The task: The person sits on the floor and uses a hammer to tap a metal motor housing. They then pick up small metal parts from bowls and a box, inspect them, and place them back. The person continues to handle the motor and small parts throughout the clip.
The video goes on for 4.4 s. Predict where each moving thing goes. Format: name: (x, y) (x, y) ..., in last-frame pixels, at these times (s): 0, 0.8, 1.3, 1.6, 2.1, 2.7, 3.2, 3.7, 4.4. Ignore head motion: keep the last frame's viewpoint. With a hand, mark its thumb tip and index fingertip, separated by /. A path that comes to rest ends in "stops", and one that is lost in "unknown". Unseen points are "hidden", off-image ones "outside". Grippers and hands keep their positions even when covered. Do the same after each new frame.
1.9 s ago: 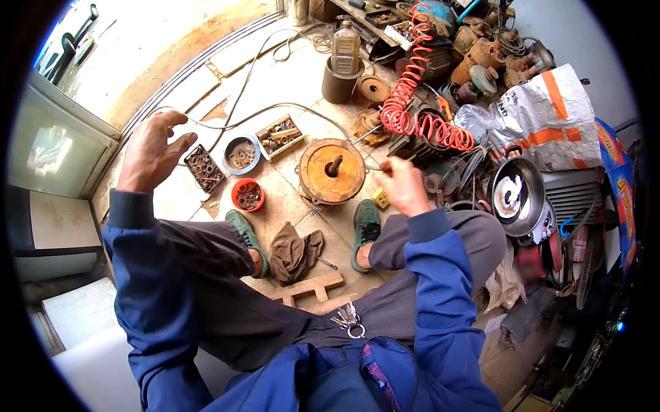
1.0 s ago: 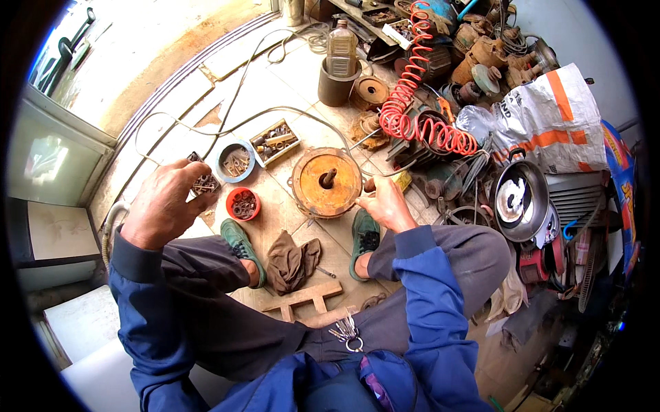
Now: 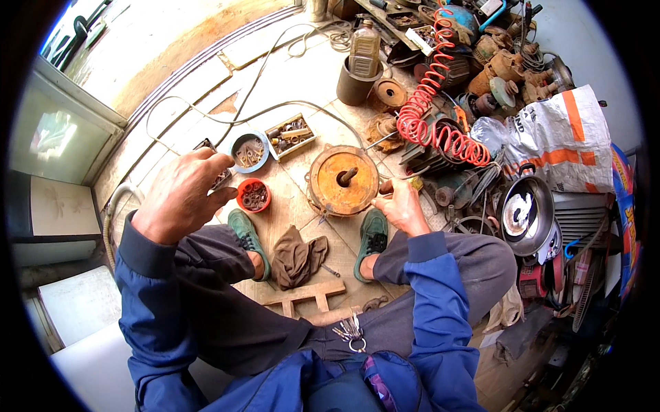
right hand: (373, 200)/(383, 191) (374, 200)/(384, 190) (373, 198)/(383, 190) (373, 199)/(382, 192) (373, 199)/(382, 192) (374, 199)/(383, 190) (373, 198)/(383, 189) (374, 198)/(384, 190) (348, 214)/(354, 205)

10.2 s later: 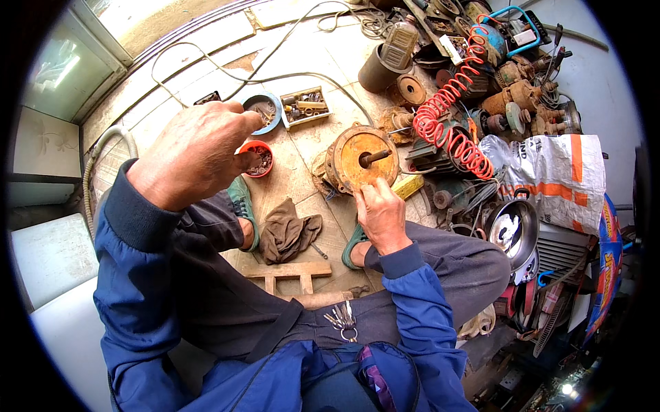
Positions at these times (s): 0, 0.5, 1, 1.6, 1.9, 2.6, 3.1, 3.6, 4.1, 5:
rusty motor housing with shaft: (358, 162) (358, 162) (358, 162) (358, 162) (358, 162) (358, 162) (358, 162) (353, 163) (353, 147) (364, 146)
left hand: (247, 160)/(250, 130) (247, 160)/(251, 131) (246, 160)/(250, 131) (246, 160)/(248, 132) (244, 162)/(248, 133) (242, 161)/(248, 133) (246, 164)/(247, 135) (243, 167)/(248, 134) (236, 168)/(237, 140) (313, 175)/(302, 181)
right hand: (358, 194)/(363, 193) (358, 194)/(362, 193) (357, 194)/(363, 195) (356, 194)/(364, 196) (360, 194)/(366, 194) (386, 175)/(401, 159) (358, 158)/(392, 127) (350, 152)/(366, 122) (364, 122)/(380, 108) (397, 116)/(406, 114)

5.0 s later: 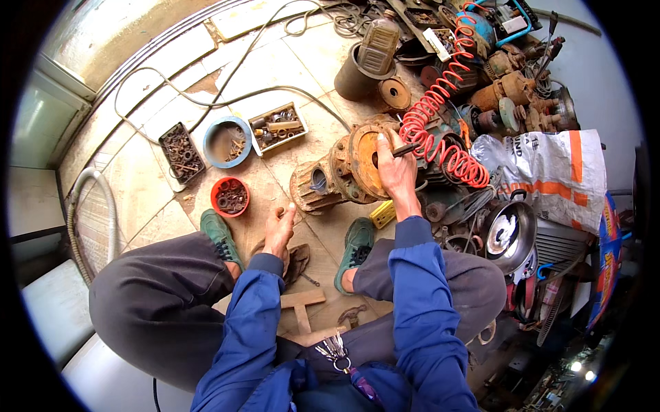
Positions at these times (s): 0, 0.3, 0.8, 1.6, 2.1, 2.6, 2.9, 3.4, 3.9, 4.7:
rusty motor housing with shaft: (345, 172) (347, 176) (349, 180) (324, 205) (300, 211) (299, 211) (300, 208) (303, 205) (299, 204) (293, 200)
left hand: (293, 204)/(284, 208) (295, 188)/(293, 193) (298, 184)/(304, 192) (276, 202)/(264, 218) (256, 202)/(235, 218) (257, 192)/(231, 209) (259, 194)/(235, 208) (267, 197)/(242, 205) (274, 198)/(246, 202) (275, 195)/(246, 199)
right hand: (381, 137)/(391, 129) (385, 137)/(394, 130) (399, 142)/(403, 136) (384, 176)/(373, 184) (357, 182)/(352, 192) (353, 190)/(343, 196) (360, 189)/(354, 196) (336, 145)/(337, 144) (302, 135)/(307, 134) (273, 163)/(276, 161)

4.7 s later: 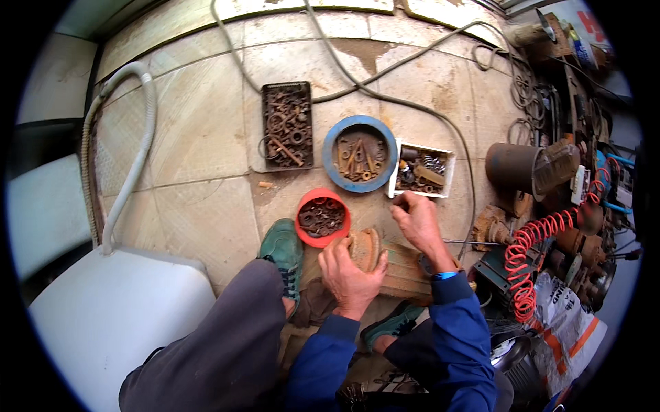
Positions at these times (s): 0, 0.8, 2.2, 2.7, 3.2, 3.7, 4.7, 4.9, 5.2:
right hand: (395, 208)/(397, 204) (412, 195)/(415, 196) (389, 176)/(385, 173) (382, 188)/(377, 167) (365, 194)/(357, 172) (369, 186)/(363, 165) (367, 196)/(372, 167) (357, 204)/(358, 177) (369, 190)/(384, 163)

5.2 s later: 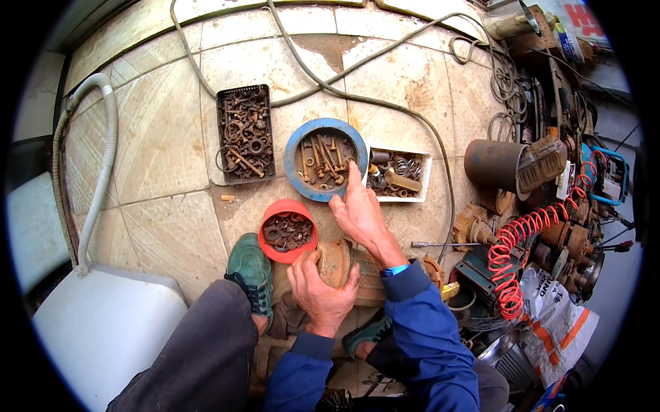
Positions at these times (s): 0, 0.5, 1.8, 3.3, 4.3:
left hand: (354, 266)/(319, 253) (356, 267)/(319, 253) (346, 266)/(314, 253) (358, 265)/(322, 253) (336, 261)/(310, 250)
right hand: (337, 199)/(353, 167) (333, 191)/(345, 161) (406, 192)/(410, 181) (410, 190)/(413, 176) (422, 236)/(426, 231)

